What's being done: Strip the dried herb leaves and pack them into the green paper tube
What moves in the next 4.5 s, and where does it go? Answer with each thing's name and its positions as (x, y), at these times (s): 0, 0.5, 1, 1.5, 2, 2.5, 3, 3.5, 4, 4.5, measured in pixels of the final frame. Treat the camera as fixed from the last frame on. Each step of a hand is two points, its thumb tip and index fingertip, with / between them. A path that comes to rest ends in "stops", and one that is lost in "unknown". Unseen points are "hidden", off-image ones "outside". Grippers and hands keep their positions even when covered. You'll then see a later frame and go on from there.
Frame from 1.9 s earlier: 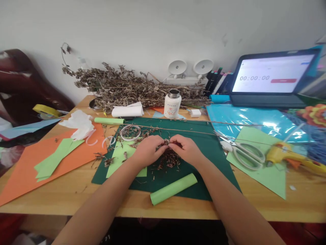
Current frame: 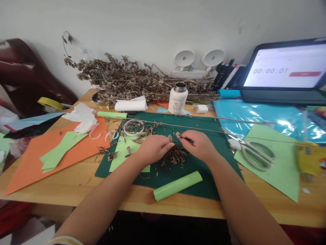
small dried herb sprig: (177, 136) (174, 138) (173, 142) (179, 138) (177, 141) (179, 139) (170, 137) (175, 141) (172, 136) (173, 141)
left hand: (174, 146)/(167, 150) (177, 148)/(175, 135) (161, 130)/(161, 127) (173, 142)/(175, 141) (175, 143)/(174, 140) (176, 147)/(175, 132) (166, 133)/(164, 135) (173, 142)/(171, 146) (170, 141)/(167, 147) (178, 149)/(175, 137)
right hand: (182, 139)/(182, 144) (177, 143)/(177, 144) (177, 145)/(183, 150) (183, 138)/(181, 142) (181, 142)/(178, 145) (186, 138)/(183, 140) (191, 134)/(189, 140) (179, 140)/(177, 141) (197, 129)/(197, 130) (178, 141)/(177, 145)

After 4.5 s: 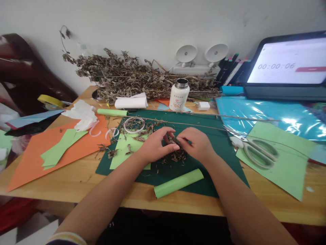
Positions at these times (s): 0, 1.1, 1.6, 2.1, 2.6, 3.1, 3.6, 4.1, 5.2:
small dried herb sprig: (174, 139) (177, 137) (142, 125) hidden hidden hidden hidden hidden hidden
small dried herb sprig: hidden hidden hidden hidden (143, 123) (175, 135) (174, 132) (171, 131) (171, 136)
left hand: (179, 147)/(176, 134) (178, 142)/(176, 138) (141, 115)/(140, 123) (113, 116)/(108, 108) (142, 117)/(144, 116) (172, 137)/(175, 134) (169, 133)/(168, 130) (165, 127)/(165, 131) (173, 138)/(172, 142)
right hand: (179, 139)/(178, 143) (182, 136)/(181, 139) (184, 131)/(180, 132) (180, 135)/(171, 132) (177, 135)/(175, 136) (179, 135)/(176, 135) (184, 134)/(180, 133) (190, 131)/(186, 131) (176, 140)/(170, 136)

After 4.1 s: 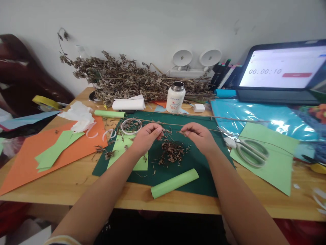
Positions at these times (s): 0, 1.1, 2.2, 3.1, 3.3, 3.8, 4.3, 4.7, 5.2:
small dried herb sprig: (167, 132) (167, 138) (169, 138) (173, 140) (168, 140) (166, 140) (172, 138) (169, 141) (169, 140)
left hand: (162, 129)/(162, 132) (169, 139)/(169, 143) (168, 137)/(167, 134) (170, 144)/(171, 145) (168, 142)/(168, 145) (165, 139)/(164, 142) (166, 140)/(167, 141) (167, 140)/(168, 142) (171, 145)/(169, 140)
right hand: (186, 132)/(182, 132) (172, 141)/(167, 137) (174, 141)/(170, 140) (178, 139)/(172, 138) (171, 143)/(169, 141) (184, 134)/(186, 139) (179, 137)/(177, 138) (182, 132)/(181, 129) (171, 143)/(169, 140)

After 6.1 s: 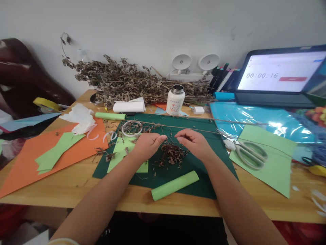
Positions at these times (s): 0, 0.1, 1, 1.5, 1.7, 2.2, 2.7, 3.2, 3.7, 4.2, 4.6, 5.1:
small dried herb sprig: (168, 137) (168, 138) (172, 140) (173, 145) (157, 131) (162, 138) (171, 140) (162, 133) (171, 139) (167, 138) (168, 135) (163, 134)
left hand: (164, 135)/(156, 148) (165, 136)/(157, 147) (166, 140)/(166, 145) (173, 151)/(173, 148) (157, 132)/(158, 133) (162, 139)/(161, 140) (168, 141)/(168, 143) (159, 133)/(160, 134) (167, 141)/(167, 143) (167, 137)/(166, 140) (164, 136)/(163, 138) (159, 134)/(163, 135)
right hand: (179, 139)/(176, 138) (177, 140)/(173, 139) (178, 139)/(178, 143) (180, 139)/(186, 147) (172, 152)/(186, 154) (176, 140)/(175, 139) (175, 140)/(172, 140) (176, 142)/(180, 148) (172, 142)/(171, 145) (175, 142)/(172, 133) (180, 137)/(172, 137) (167, 145)/(165, 143)

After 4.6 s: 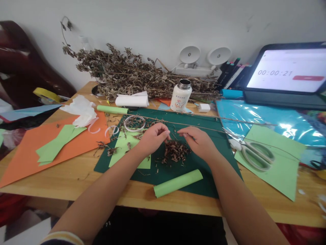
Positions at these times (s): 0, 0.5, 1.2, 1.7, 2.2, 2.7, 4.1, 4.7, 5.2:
long thin bare herb stem: (217, 131) (217, 131) (217, 131) (217, 131) (217, 131) (217, 131) (217, 131) (217, 131) (221, 110)
small dried herb sprig: (172, 131) (167, 130) (178, 135) (186, 129) (195, 128) hidden hidden hidden hidden
left hand: (169, 133)/(167, 135) (163, 130)/(167, 131) (176, 139)/(174, 138) (175, 141)/(174, 145) (168, 130)/(175, 127) (171, 141)/(176, 128) (157, 125)/(162, 119) (147, 125)/(151, 121) (152, 124)/(150, 117)
right hand: (185, 134)/(177, 134) (170, 142)/(169, 139) (181, 134)/(179, 135) (191, 127)/(191, 128) (195, 129)/(198, 133) (176, 140)/(171, 138) (184, 130)/(188, 140) (185, 131)/(184, 126) (207, 112)/(202, 110)

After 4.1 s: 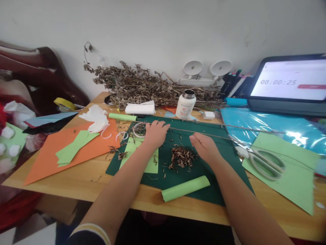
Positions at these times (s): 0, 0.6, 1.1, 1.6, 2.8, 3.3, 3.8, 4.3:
long thin bare herb stem: (224, 137) (224, 137) (226, 118) (213, 123) (231, 116) (228, 129) stops
thin curved dried herb sprig: hidden hidden hidden (161, 125) (163, 127) (175, 136) (179, 137) (178, 135)
left hand: (164, 131)/(169, 126) (155, 131)/(158, 127) (160, 130)/(158, 123) (158, 121)/(163, 120) (162, 129)/(165, 135) (171, 138)/(172, 145) (178, 137)/(177, 133) (173, 137)/(171, 137)
right hand: (191, 137)/(195, 146) (192, 137)/(190, 133) (212, 120)/(208, 118) (197, 123)/(193, 121) (225, 115)/(223, 106) (181, 137)/(180, 141) (180, 140)/(179, 143) (183, 137)/(182, 140)

